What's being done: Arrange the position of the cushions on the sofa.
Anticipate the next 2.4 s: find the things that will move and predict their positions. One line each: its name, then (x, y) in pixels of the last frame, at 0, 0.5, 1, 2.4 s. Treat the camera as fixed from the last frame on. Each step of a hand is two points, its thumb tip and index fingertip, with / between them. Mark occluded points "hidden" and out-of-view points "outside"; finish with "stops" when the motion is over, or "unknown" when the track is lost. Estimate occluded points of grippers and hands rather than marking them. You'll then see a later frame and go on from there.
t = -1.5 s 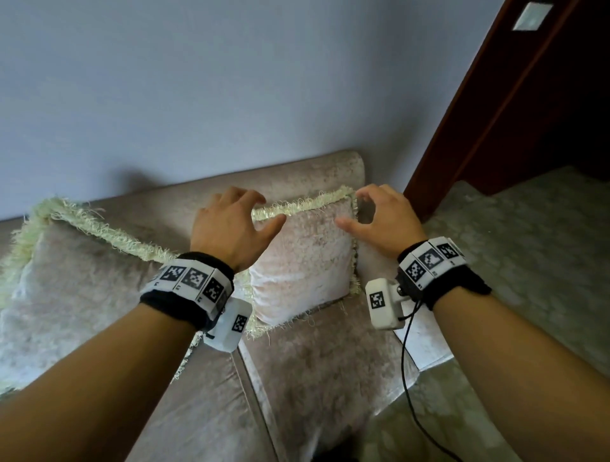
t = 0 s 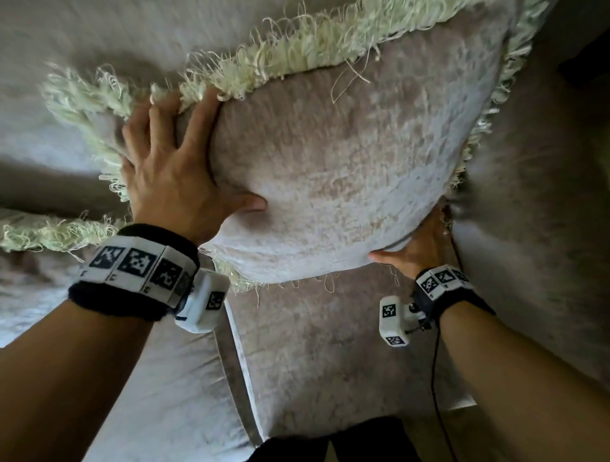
beige velvet cushion with pale fringe: (324, 148) (328, 154) (336, 156) (316, 120)
left hand: (269, 202)/(210, 98) (274, 193)/(233, 123) (251, 190)/(203, 151) (229, 204)/(167, 186)
right hand: (369, 256)/(438, 202) (361, 238)/(390, 220) (388, 235)/(420, 198) (428, 175)/(494, 96)

